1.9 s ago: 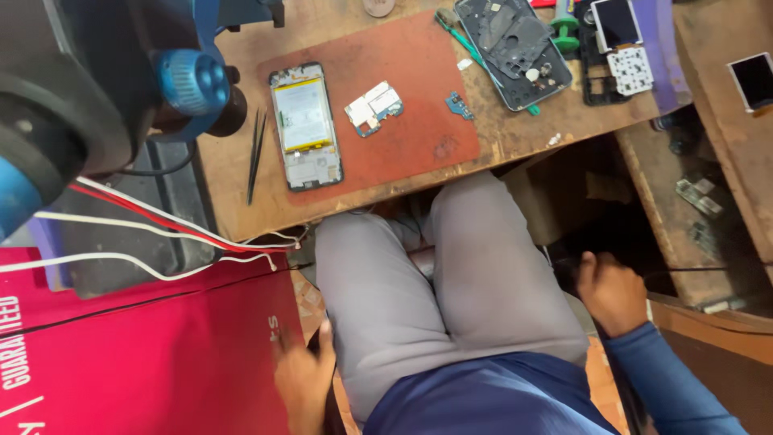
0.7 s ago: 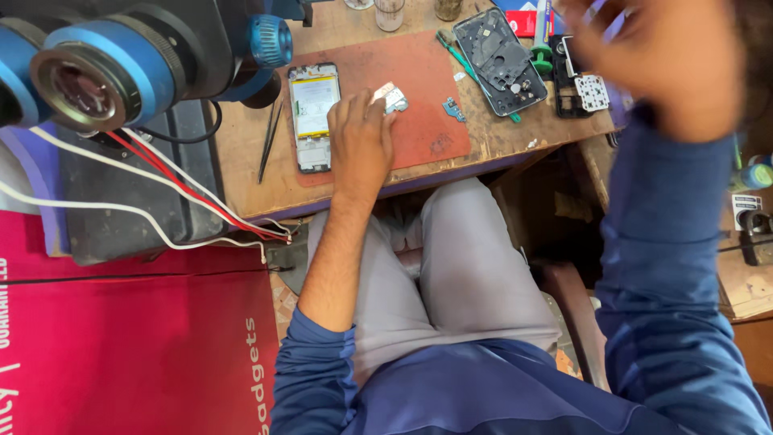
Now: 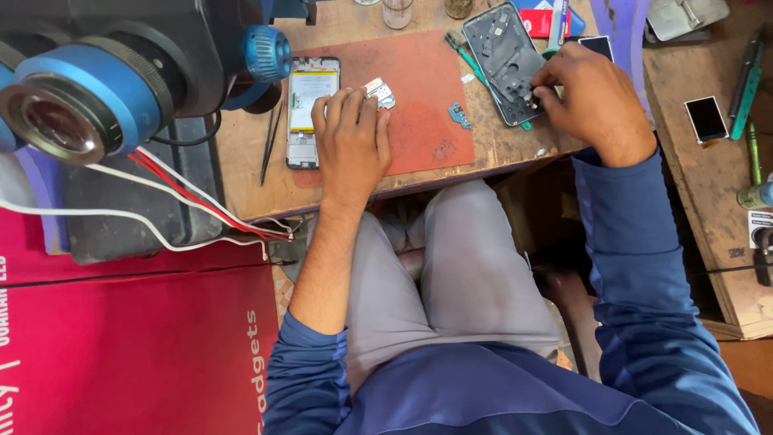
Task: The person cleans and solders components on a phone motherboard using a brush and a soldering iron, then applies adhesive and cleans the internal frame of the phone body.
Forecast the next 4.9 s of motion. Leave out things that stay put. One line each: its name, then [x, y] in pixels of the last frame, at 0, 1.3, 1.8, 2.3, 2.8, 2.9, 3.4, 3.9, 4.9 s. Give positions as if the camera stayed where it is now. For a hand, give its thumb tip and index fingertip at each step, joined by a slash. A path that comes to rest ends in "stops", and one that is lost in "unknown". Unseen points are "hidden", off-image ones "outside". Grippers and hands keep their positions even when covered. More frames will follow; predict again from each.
stained bottle with nozzle: [458, 7] [458, 7] [461, 7] [498, 18] [488, 168] [487, 170] [477, 167] [477, 167] [469, 174]
tiny dark camera module: hidden [412, 131] [411, 132] [411, 133] [410, 133] [411, 135] [413, 135] [412, 135] [392, 135]
left hand: [386, 116]/[373, 99] [389, 128]/[387, 110] [407, 144]/[411, 131] [412, 134]/[410, 127] [406, 141]/[404, 132] [408, 140]/[405, 133] [408, 142]/[406, 133] [409, 141]/[405, 133] [388, 146]/[387, 140]
right hand: [540, 95]/[541, 82] [445, 113]/[434, 94] [464, 28]/outside outside [485, 180]/[491, 148] [482, 183]/[490, 149] [472, 179]/[478, 145] [473, 179]/[480, 145] [463, 188]/[469, 150]

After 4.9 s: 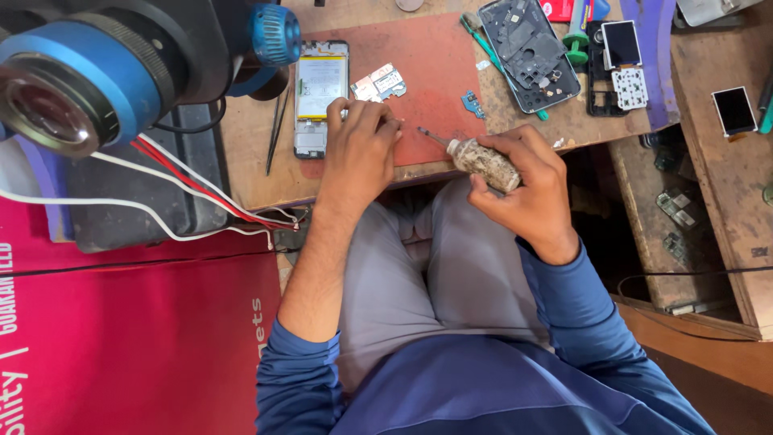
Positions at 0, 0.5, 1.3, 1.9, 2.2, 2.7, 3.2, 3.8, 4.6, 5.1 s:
stained bottle with nozzle: [483, 163] [479, 161] [476, 161] [467, 49] [428, 31] [429, 38] stops
black phone back cover: [528, 52] [528, 52] [528, 52] [528, 52] [528, 52] [517, 43] [541, 56] [503, 94] [518, 79] [521, 75]
coin vibration motor with flex: hidden hidden hidden hidden hidden hidden [573, 83] [537, 122] [545, 106] [545, 106]
small square silver camera module: hidden hidden hidden hidden hidden hidden [582, 74] [546, 113] [555, 98] hidden
right hand: [476, 178]/[483, 138] [472, 174]/[480, 134] [469, 173]/[475, 135] [458, 69]/[492, 20] [418, 53]/[441, 6] [521, 99]/[567, 51] [542, 111]/[600, 63] [506, 147]/[558, 101] [515, 125]/[569, 86] [553, 109]/[569, 89]

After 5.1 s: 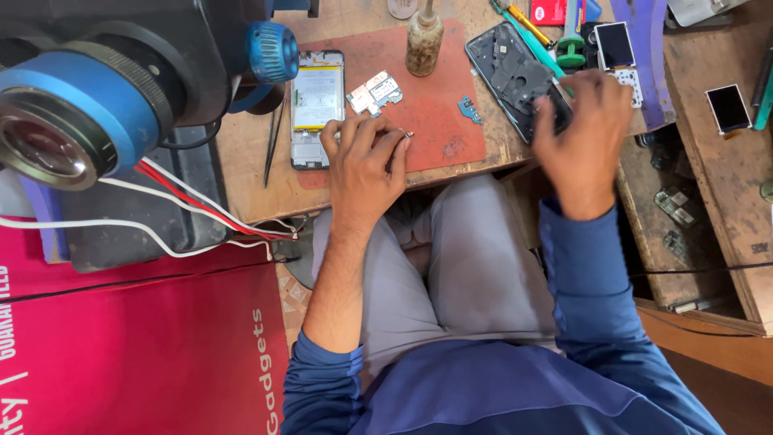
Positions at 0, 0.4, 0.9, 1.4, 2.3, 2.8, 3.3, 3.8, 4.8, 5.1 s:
stained bottle with nozzle: [423, 45] [423, 45] [423, 45] [423, 45] [423, 45] [423, 45] [423, 45] [423, 45] [423, 45] [437, 37]
green toothbrush: [536, 47] [532, 43] [529, 58] [439, 165] [442, 172] [521, 105] [488, 100] stops
coin vibration motor with flex: [541, 110] [541, 110] [542, 109] [542, 109] [542, 109] [542, 109] [542, 109] [502, 115] [429, 125] [436, 129]
left hand: [406, 142]/[402, 136] [406, 141]/[402, 136] [406, 142]/[402, 135] [407, 143]/[401, 140] [406, 142]/[400, 139] [394, 138]/[391, 130] [387, 138]/[390, 126] [388, 138]/[389, 124] [435, 172]/[429, 126] [436, 167]/[434, 133]
right hand: [548, 112]/[563, 92] [560, 79]/[566, 80] [574, 97]/[579, 88] [462, 211]/[454, 180] [473, 228]/[457, 194] [528, 153]/[535, 123] [530, 124]/[530, 120] [573, 109]/[569, 108] [444, 109]/[431, 67] [434, 74]/[430, 35]

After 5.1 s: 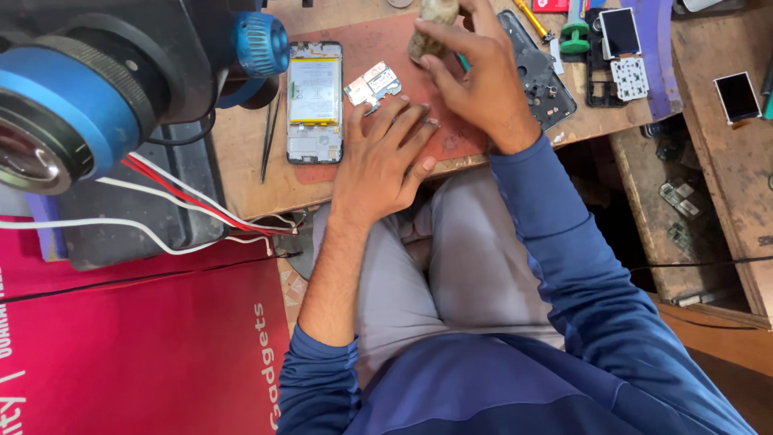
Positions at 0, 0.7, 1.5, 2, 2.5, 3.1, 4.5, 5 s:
stained bottle with nozzle: [432, 27] [499, 163] [496, 156] [493, 14] outside stops
green toothbrush: [464, 60] [464, 60] [464, 60] [464, 60] [464, 60] [460, 98] [458, 144] [517, 138]
left hand: [434, 161]/[431, 126] [432, 154]/[423, 121] [432, 156]/[425, 122] [432, 153]/[425, 123] [432, 153]/[425, 124] [430, 150]/[425, 123] [423, 145]/[428, 125] [422, 136]/[415, 132]
right hand: [430, 65]/[425, 24] [492, 176]/[496, 136] [490, 170]/[493, 130] [506, 27]/outside unknown

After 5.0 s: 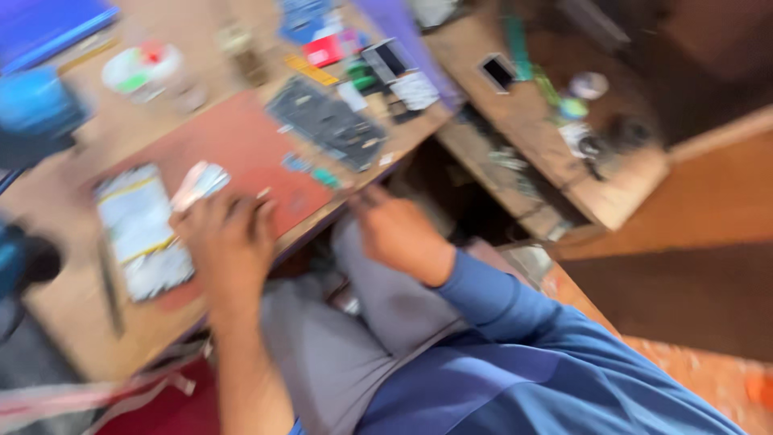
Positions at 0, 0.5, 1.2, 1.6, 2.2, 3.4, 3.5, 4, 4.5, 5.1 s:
stained bottle with nozzle: [244, 54] [244, 54] [244, 54] [244, 54] [244, 54] [244, 54] [244, 54] [245, 72] [247, 73] [364, 191]
green toothbrush: [330, 181] [325, 182] [321, 179] [325, 173] [409, 145] [289, 125] [268, 123] [291, 148] stops
coin vibration motor with flex: [262, 193] [209, 186] [215, 173] [220, 163] stops
small square silver camera module: [354, 129] [354, 129] [354, 129] [354, 129] [354, 129] [248, 205] [249, 206] [242, 196] stops
left hand: [266, 208]/[258, 207] [202, 208]/[200, 203] [196, 206]/[196, 192] [217, 214]/[206, 206] [286, 161]/[279, 146] [241, 196]/[236, 191] [242, 199]/[237, 192] [228, 186]/[225, 176] [251, 199]/[239, 199] [242, 199]/[236, 197]
right hand: [370, 226]/[348, 196] [346, 241]/[334, 186] [348, 240]/[345, 227] [358, 209]/[342, 176] [411, 166]/[407, 128] [333, 166]/[309, 133] [314, 160]/[286, 131] [249, 101]/[245, 67] [265, 57]/[258, 57] [374, 206]/[349, 171]

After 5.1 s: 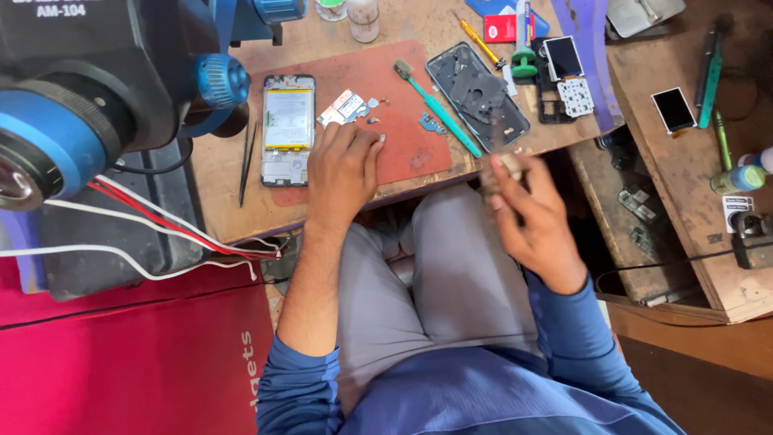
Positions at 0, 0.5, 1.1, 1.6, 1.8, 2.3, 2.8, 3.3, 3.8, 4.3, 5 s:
stained bottle with nozzle: [502, 179] [469, 186] [456, 184] [456, 183] [456, 185] [486, 77] [417, 26] stops
green toothbrush: [441, 112] [441, 112] [441, 112] [441, 112] [441, 112] [441, 112] [441, 112] [433, 103] [426, 76] [404, 152] [401, 144]
small square silver camera module: [382, 138] [389, 146] stops
left hand: [378, 143]/[374, 139] [387, 151]/[381, 142] [391, 152]/[384, 147] [391, 153]/[385, 148] [391, 153]/[385, 148] [392, 152]/[385, 148] [390, 152]/[384, 147] [392, 152]/[385, 148] [393, 152]/[387, 148] [394, 153]/[387, 152] [393, 153]/[388, 154]
right hand: [498, 198]/[494, 154] [456, 198]/[471, 158] [448, 198]/[464, 162] [446, 197]/[464, 162] [446, 198]/[464, 164] [485, 92]/[516, 54] [426, 15]/[443, 6] [436, 114]/[449, 107] [444, 111]/[446, 80] [441, 198]/[411, 150] [422, 180]/[402, 140]

